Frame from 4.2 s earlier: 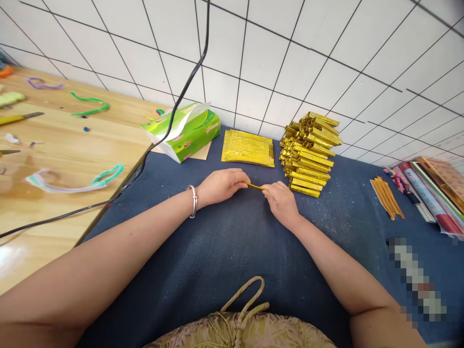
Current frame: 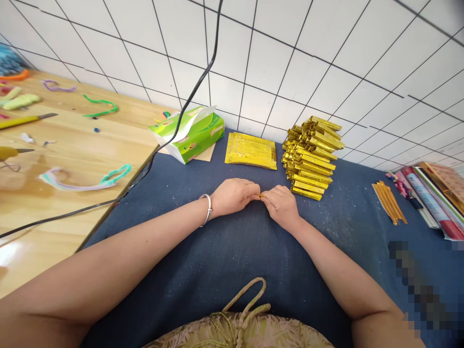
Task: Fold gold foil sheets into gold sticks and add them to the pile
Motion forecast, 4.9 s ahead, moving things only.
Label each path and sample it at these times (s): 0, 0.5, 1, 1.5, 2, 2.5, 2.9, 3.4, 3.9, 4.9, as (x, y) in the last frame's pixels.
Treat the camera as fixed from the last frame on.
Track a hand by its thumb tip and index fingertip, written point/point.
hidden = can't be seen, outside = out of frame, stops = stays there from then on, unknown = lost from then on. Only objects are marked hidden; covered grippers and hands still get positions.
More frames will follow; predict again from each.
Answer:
folded gold foil strip: (260, 196) (259, 192) (259, 191) (258, 189) (261, 189) (270, 186) (269, 186) (265, 176) stops
left hand: (259, 197)/(255, 198) (252, 190)/(252, 194) (249, 188)/(253, 192) (247, 184)/(244, 188) (250, 186)/(250, 188) (259, 195)/(258, 196) (260, 195)/(257, 201) (254, 179)/(250, 179) (252, 181)/(251, 177) (252, 184)/(255, 178)
right hand: (263, 199)/(260, 198) (265, 196)/(260, 196) (268, 194)/(261, 190) (270, 194)/(267, 187) (276, 189)/(271, 184) (276, 188)/(274, 176) (268, 189)/(271, 176) (265, 181)/(262, 186) (265, 176)/(261, 187) (263, 177)/(267, 174)

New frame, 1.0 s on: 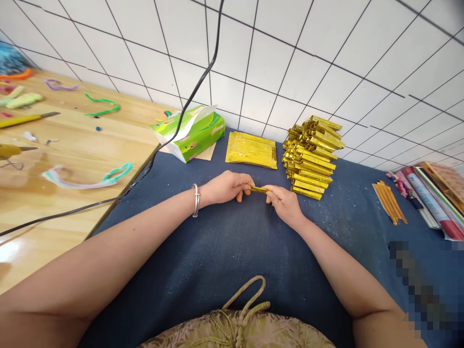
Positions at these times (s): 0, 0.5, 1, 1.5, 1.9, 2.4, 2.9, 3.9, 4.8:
folded gold foil strip: (259, 190) (258, 188) (261, 188) (270, 185) (269, 185) (265, 175) (264, 171) (263, 174) (263, 177)
left hand: (249, 187)/(253, 191) (247, 184)/(245, 187) (250, 186)/(250, 187) (259, 194)/(258, 195) (260, 194)/(258, 200) (254, 178)/(250, 178) (252, 180)/(252, 176) (253, 183)/(255, 177) (253, 184)/(257, 177)
right hand: (269, 193)/(261, 189) (270, 193)/(267, 186) (276, 188)/(271, 183) (276, 187)/(274, 176) (268, 188)/(271, 175) (265, 180)/(262, 185) (265, 175)/(261, 186) (263, 177)/(267, 174) (267, 178)/(264, 173)

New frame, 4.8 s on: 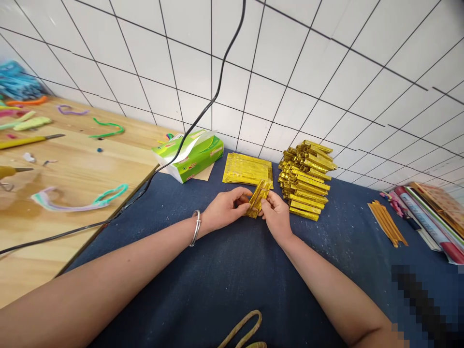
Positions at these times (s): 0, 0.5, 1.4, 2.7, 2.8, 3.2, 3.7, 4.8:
folded gold foil strip: (259, 198) (260, 196) (255, 195) (253, 194) (253, 194) (252, 195) (251, 197) (252, 186)
left hand: (248, 206)/(253, 198) (248, 205)/(253, 200) (247, 203)/(252, 183) (249, 200)/(249, 192) (249, 200)/(248, 191) (248, 198)/(246, 191) (248, 198)/(256, 187) (242, 186)/(238, 182)
right hand: (262, 199)/(260, 194) (264, 198)/(261, 193) (259, 203)/(259, 189) (255, 206)/(256, 190) (254, 207)/(255, 190) (253, 208)/(253, 192) (252, 209)/(251, 195) (272, 193)/(273, 189)

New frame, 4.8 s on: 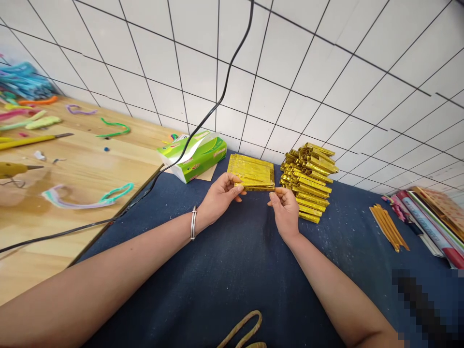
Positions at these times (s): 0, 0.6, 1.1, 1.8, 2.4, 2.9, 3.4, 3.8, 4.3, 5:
left hand: (244, 187)/(240, 183) (248, 194)/(247, 193) stops
right hand: (274, 195)/(275, 191) (271, 196)/(270, 195) (270, 197)/(268, 195) (271, 197)/(268, 196) (268, 200)/(266, 197) stops

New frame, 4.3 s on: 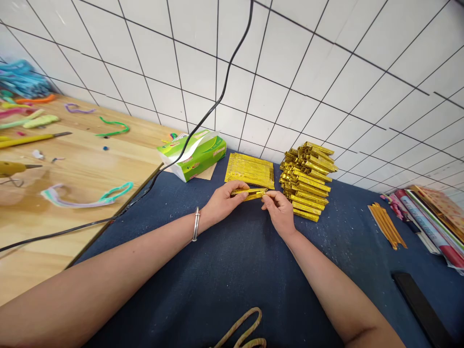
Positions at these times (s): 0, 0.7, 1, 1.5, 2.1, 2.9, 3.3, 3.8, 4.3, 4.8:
left hand: (246, 194)/(249, 190) (245, 194)/(249, 190) (245, 193)/(250, 190) (249, 198)/(251, 190) (249, 198)/(249, 190) (245, 189)/(240, 182) (244, 189)/(242, 180) (243, 189)/(242, 185) (246, 190)/(240, 181) (243, 188)/(240, 187)
right hand: (266, 198)/(263, 197) (266, 196)/(264, 197) (267, 196)/(265, 197) (269, 195)/(269, 189) (265, 199)/(266, 191) (270, 195)/(271, 189) (269, 196)/(270, 190) stops

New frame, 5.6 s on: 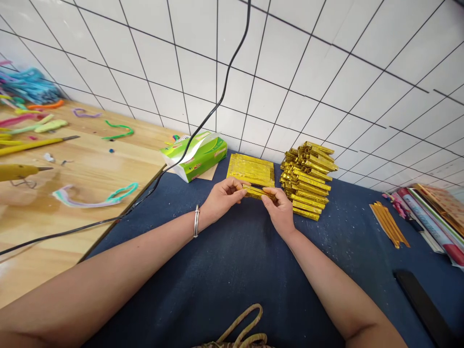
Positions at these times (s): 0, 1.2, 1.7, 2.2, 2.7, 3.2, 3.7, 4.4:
left hand: (248, 191)/(242, 194) (251, 195)/(245, 197) (248, 192)/(250, 189) (252, 195)/(251, 191) (243, 185)/(242, 183) (245, 192)/(246, 184) (247, 196)/(247, 189) (248, 198)/(250, 191)

